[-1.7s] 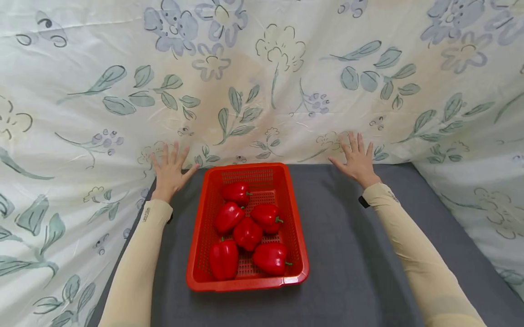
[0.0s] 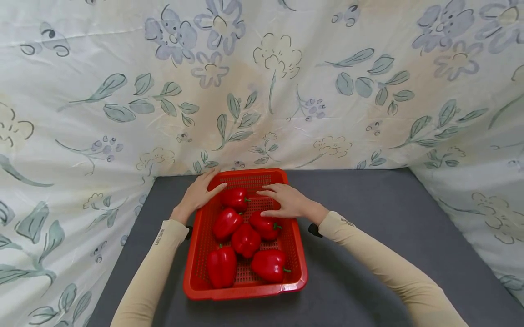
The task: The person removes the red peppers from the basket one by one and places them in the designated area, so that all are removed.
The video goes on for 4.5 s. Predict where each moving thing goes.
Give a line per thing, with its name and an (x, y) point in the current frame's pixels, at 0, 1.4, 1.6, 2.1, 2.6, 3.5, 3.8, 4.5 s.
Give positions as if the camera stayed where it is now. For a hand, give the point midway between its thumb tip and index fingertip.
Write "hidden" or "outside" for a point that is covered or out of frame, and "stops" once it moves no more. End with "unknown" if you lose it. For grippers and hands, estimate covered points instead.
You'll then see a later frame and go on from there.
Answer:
red bell pepper: (264, 225) (266, 225) (266, 222) (267, 207) (275, 193) (308, 182) (319, 183) (336, 184)
right hand: (262, 204) (260, 224) (261, 220) (263, 206) (274, 190) (306, 179) (317, 180) (334, 180)

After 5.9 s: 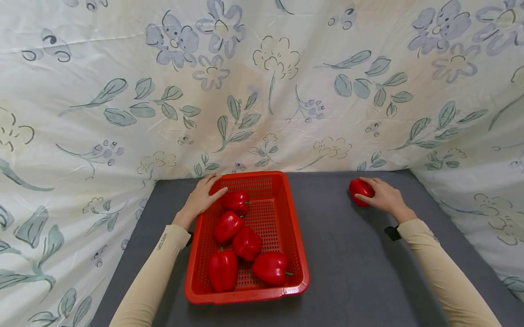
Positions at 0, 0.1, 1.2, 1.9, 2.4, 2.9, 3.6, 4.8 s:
right hand: (361, 187) (363, 186) (357, 181) (334, 180) (315, 184) (295, 192) (272, 216) (267, 263)

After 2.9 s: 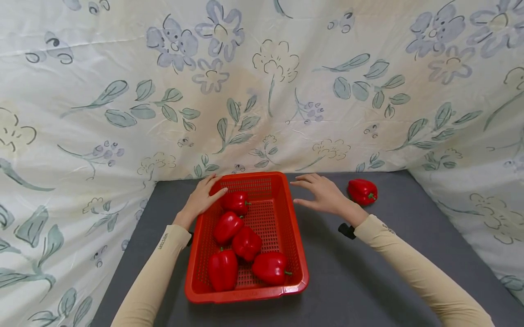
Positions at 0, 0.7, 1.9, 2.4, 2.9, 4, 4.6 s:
red bell pepper: (269, 268) (269, 268) (271, 270) (269, 270) (270, 272) (271, 245) (278, 229)
right hand: (295, 193) (273, 217) (268, 265) (269, 274) (269, 277) (273, 249) (278, 233)

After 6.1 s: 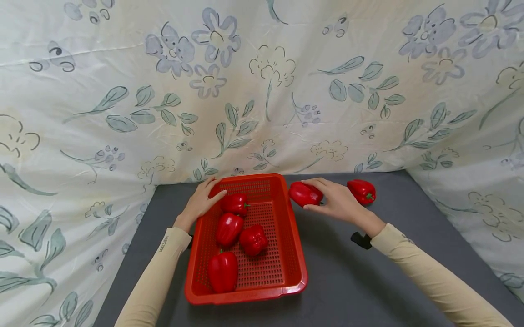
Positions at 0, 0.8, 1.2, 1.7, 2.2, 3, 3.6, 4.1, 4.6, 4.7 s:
red bell pepper: (305, 193) (322, 189) (327, 191) (332, 191) (336, 190) (334, 190) (333, 193) stops
right hand: (306, 197) (323, 192) (328, 192) (333, 193) (338, 191) (336, 190) (334, 187) (319, 185) (300, 188) (297, 189)

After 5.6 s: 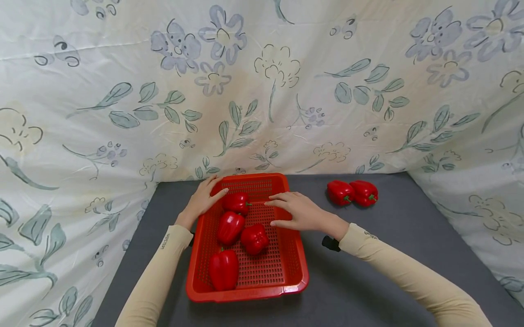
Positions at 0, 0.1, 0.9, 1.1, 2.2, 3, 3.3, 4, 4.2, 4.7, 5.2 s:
red bell pepper: (254, 240) (254, 240) (254, 240) (254, 240) (258, 232) (272, 207) (282, 198) (301, 187) (304, 187) (312, 189) (317, 192)
right hand: (270, 215) (267, 220) (256, 241) (254, 244) (259, 235) (275, 210) (285, 200) (304, 189) (307, 188) (314, 189) (318, 194)

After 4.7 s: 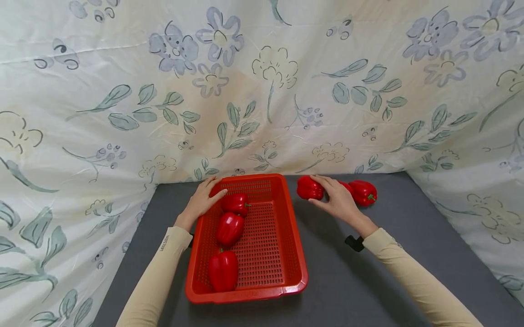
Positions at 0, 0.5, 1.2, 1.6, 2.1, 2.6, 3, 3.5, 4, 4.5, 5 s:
red bell pepper: (310, 189) (315, 192) (317, 195) (316, 198) (315, 196) (315, 199) (313, 206) stops
right hand: (313, 189) (317, 194) (318, 197) (318, 200) (318, 199) (315, 198) (308, 191) (300, 184) (288, 179) (275, 180) (260, 186)

